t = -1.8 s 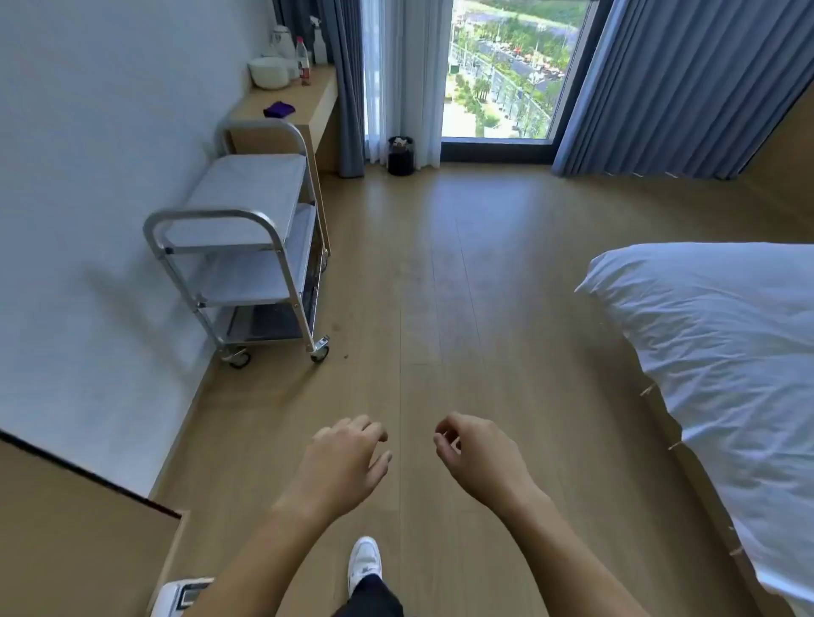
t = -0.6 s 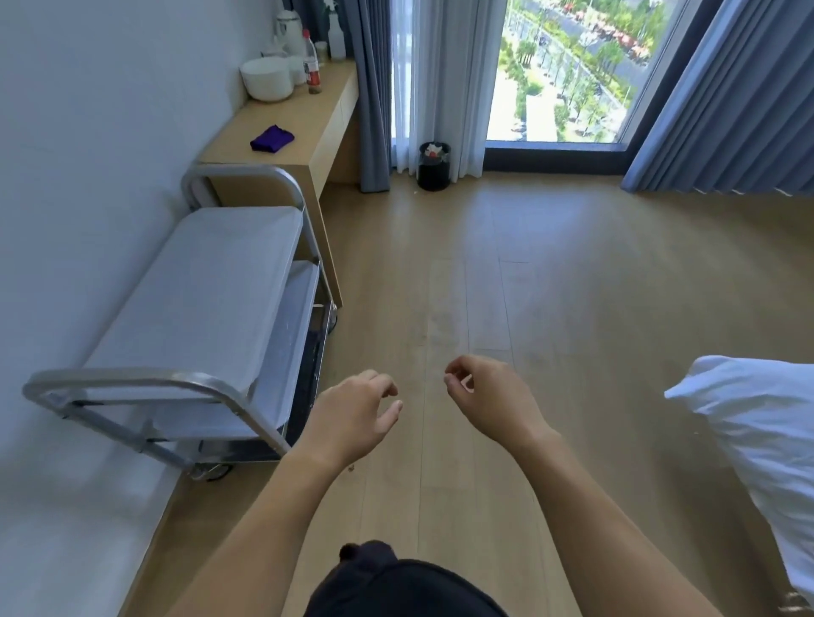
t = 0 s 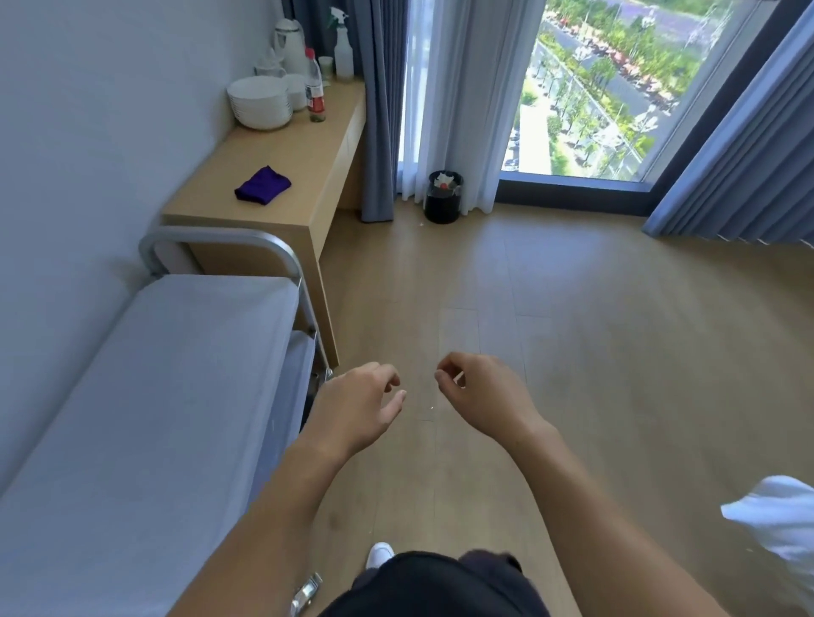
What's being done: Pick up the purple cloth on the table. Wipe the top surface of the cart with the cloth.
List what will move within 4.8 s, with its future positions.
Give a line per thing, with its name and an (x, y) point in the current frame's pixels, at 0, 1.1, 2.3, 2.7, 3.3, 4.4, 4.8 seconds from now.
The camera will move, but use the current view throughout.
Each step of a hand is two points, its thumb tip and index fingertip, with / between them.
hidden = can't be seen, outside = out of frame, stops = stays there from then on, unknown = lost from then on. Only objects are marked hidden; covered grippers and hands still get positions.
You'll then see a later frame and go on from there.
purple cloth: (262, 186) (262, 186) (267, 195) (268, 206) (283, 303) (147, 537) (168, 535)
left hand: (406, 388)/(400, 383) (327, 173)/(324, 178) (265, 193)/(262, 199) (274, 208)/(269, 215) (318, 319)/(315, 327) (178, 561)/(168, 569) (224, 589)/(202, 586)
right hand: (439, 371)/(438, 376) (341, 164)/(342, 170) (280, 204)/(254, 201) (278, 207)/(258, 212) (296, 305)/(266, 316) (161, 545)/(132, 541) (197, 539)/(154, 557)

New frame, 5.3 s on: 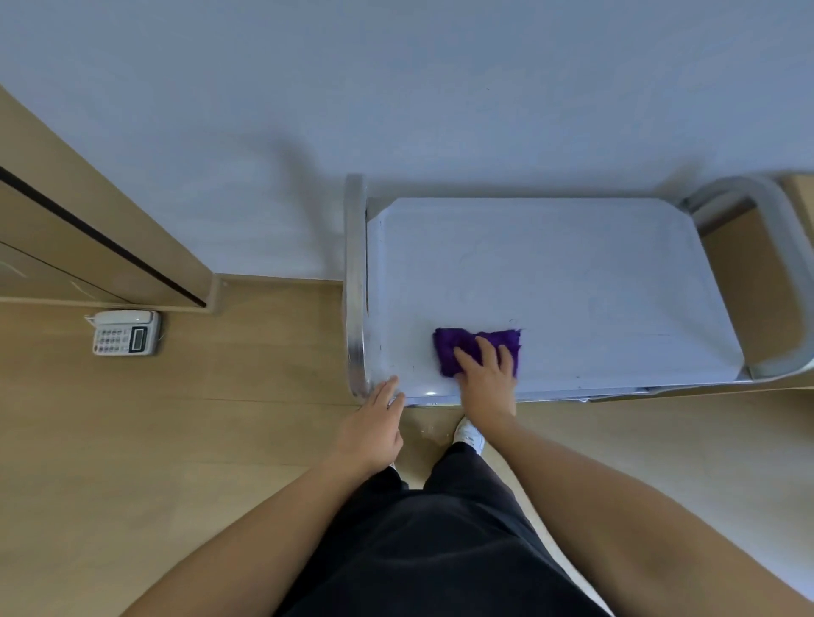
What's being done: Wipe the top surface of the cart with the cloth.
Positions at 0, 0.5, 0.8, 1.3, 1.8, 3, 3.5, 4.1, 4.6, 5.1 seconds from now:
purple cloth: (474, 350) (517, 356) (456, 355) (440, 329) (422, 322) (442, 303) (449, 288) (423, 259) (411, 235) (411, 215)
left hand: (392, 424)/(402, 389) (404, 416)/(406, 398) (423, 396)/(419, 383) (411, 394)/(416, 366) (406, 400)/(410, 369) (418, 375)/(411, 370) (437, 354)/(434, 348) (413, 352)/(412, 324) (408, 351)/(409, 324) (402, 357)/(407, 323)
right hand: (463, 374)/(458, 348) (503, 374)/(502, 351) (465, 373)/(448, 350) (442, 346)/(424, 325) (423, 345)/(405, 320) (447, 316)/(434, 302) (448, 309)/(436, 286) (435, 268)/(415, 251) (419, 242)/(406, 229) (421, 223)/(404, 211)

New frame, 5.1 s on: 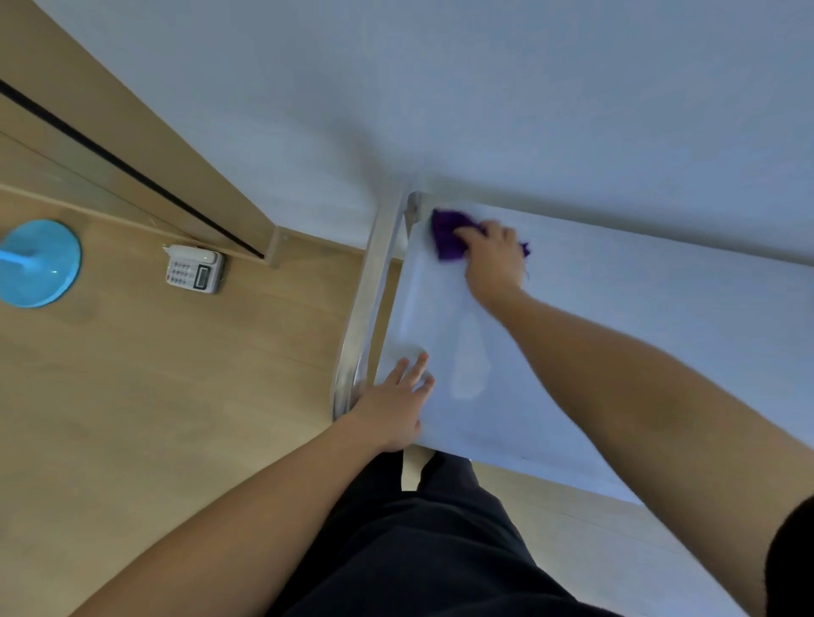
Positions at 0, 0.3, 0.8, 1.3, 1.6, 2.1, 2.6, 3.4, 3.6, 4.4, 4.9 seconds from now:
purple cloth: (468, 239) (456, 302) (472, 343) (580, 428) (713, 455) (678, 455) (685, 461) (769, 455) (794, 469) (599, 456) (554, 429)
left hand: (414, 414)/(431, 372) (414, 415)/(431, 372) (422, 418)/(432, 386) (501, 476)/(513, 453) (598, 503)/(599, 476) (620, 512)/(617, 476) (615, 517)/(620, 473) (605, 516)/(624, 472) (604, 517)/(622, 473) (541, 508)/(562, 470) (467, 486)/(494, 447)
right hand: (478, 252)/(462, 231) (462, 325)/(449, 300) (477, 362)/(467, 335) (579, 450)/(580, 418) (719, 481)/(718, 447) (671, 485)/(665, 450) (682, 487)/(673, 452) (771, 484)/(769, 452) (783, 492)/(788, 462) (595, 480)/(588, 449) (552, 455)/(552, 422)

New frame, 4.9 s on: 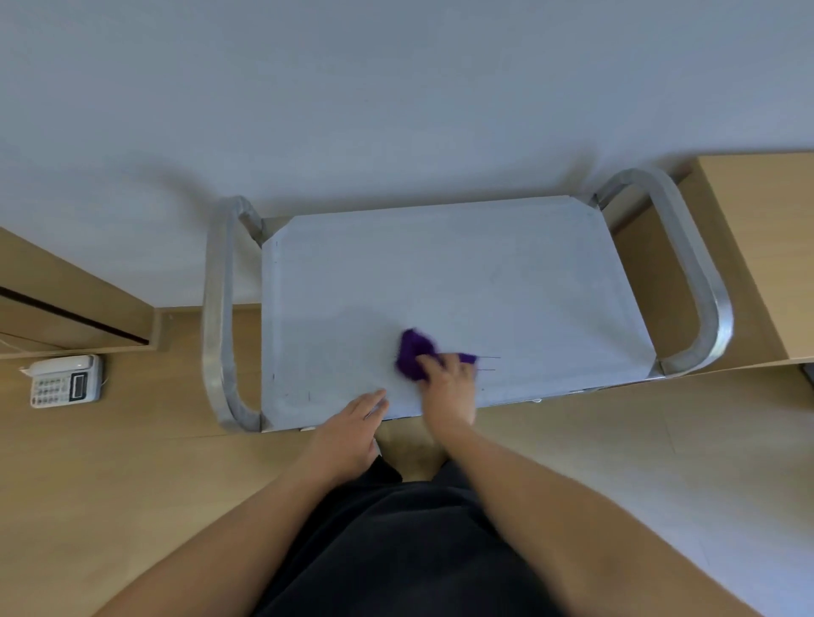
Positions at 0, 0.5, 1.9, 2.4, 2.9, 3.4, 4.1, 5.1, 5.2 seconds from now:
purple cloth: (427, 359) (506, 338) (526, 282) (507, 274) (530, 238) (571, 202) (546, 240) (547, 281) (514, 295)
left hand: (372, 433)/(385, 392) (359, 429)/(380, 401) (508, 342)/(501, 315) (504, 340)/(498, 316) (506, 336)/(499, 317) (507, 337)/(503, 312) (505, 345)/(500, 314) (406, 353)/(421, 330) (396, 358)/(414, 332)
right hand: (432, 379)/(426, 354) (504, 361)/(504, 337) (535, 295)/(525, 277) (513, 293)/(507, 278) (527, 253)/(528, 239) (573, 217)/(564, 194) (538, 256)/(527, 222) (536, 307)/(539, 269) (494, 313)/(500, 277)

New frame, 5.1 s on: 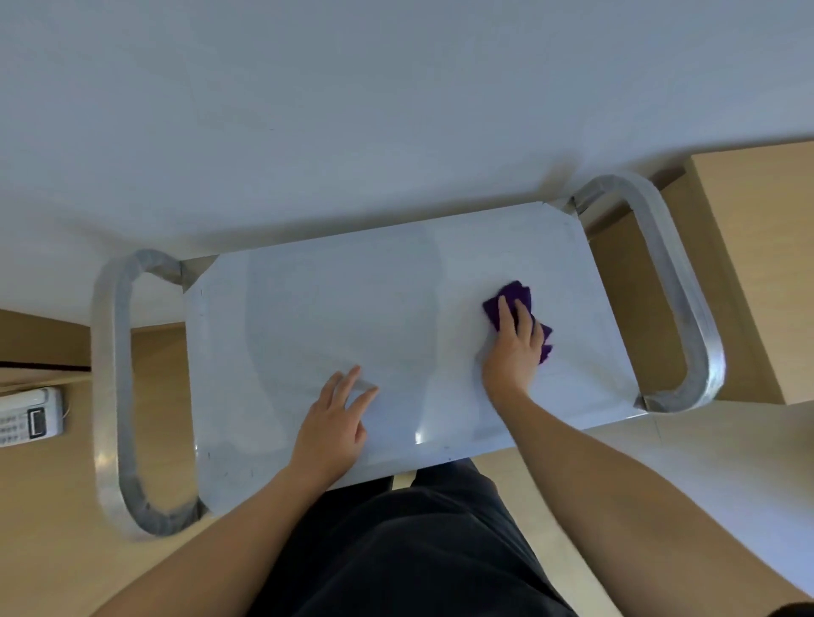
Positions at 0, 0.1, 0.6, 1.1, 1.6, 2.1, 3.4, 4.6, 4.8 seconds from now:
purple cloth: (516, 318) (478, 340) (497, 312) (461, 273) (379, 289) (534, 262) (383, 269) (256, 274) (211, 306)
left hand: (356, 419)/(374, 387) (346, 425)/(365, 390) (333, 429)/(355, 391) (330, 433)/(354, 395) (332, 446)/(351, 407) (359, 415)/(375, 382) (277, 420)/(272, 383) (277, 430)/(267, 383) (276, 430)/(266, 385)
right hand: (505, 348)/(507, 303) (456, 363)/(462, 318) (487, 340)/(492, 291) (464, 298)/(453, 261) (382, 321)/(358, 285) (518, 277)/(524, 237) (368, 292)/(366, 255) (249, 294)/(231, 272) (220, 325)/(189, 307)

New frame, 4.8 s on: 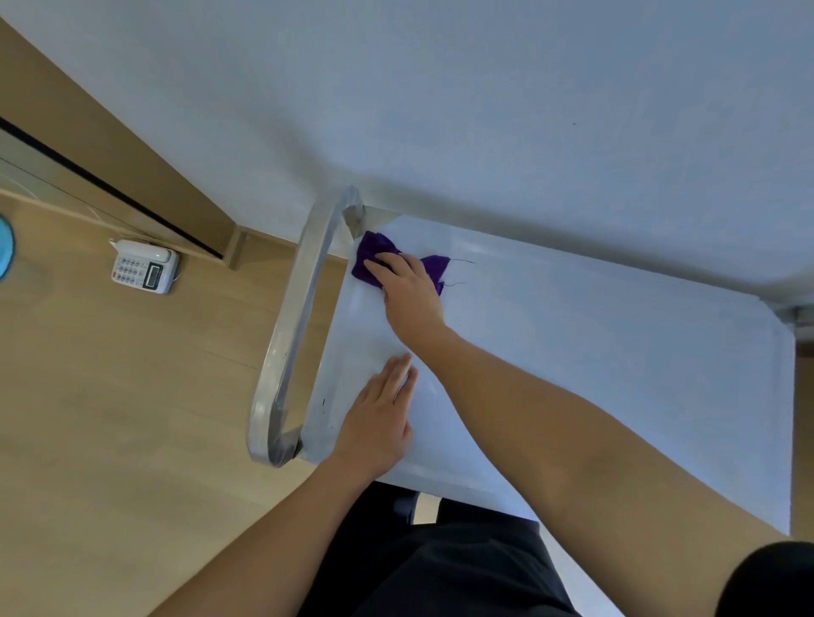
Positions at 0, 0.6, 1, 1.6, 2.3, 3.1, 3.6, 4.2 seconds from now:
purple cloth: (394, 265) (579, 287) (685, 324) (692, 339) (686, 425) (724, 503) (598, 427) (614, 371)
left hand: (405, 411)/(412, 363) (467, 421)/(476, 385) (552, 436)/(568, 402) (590, 458)/(597, 424) (597, 481)/(602, 431) (543, 493)/(569, 459) (457, 466)/(486, 440) (434, 448)/(462, 424)
right hand: (394, 287)/(374, 257) (573, 305)/(571, 273) (676, 340)/(679, 311) (674, 366)/(675, 324) (675, 467)/(671, 417) (704, 538)/(718, 495) (600, 467)/(593, 418) (604, 405)/(609, 370)

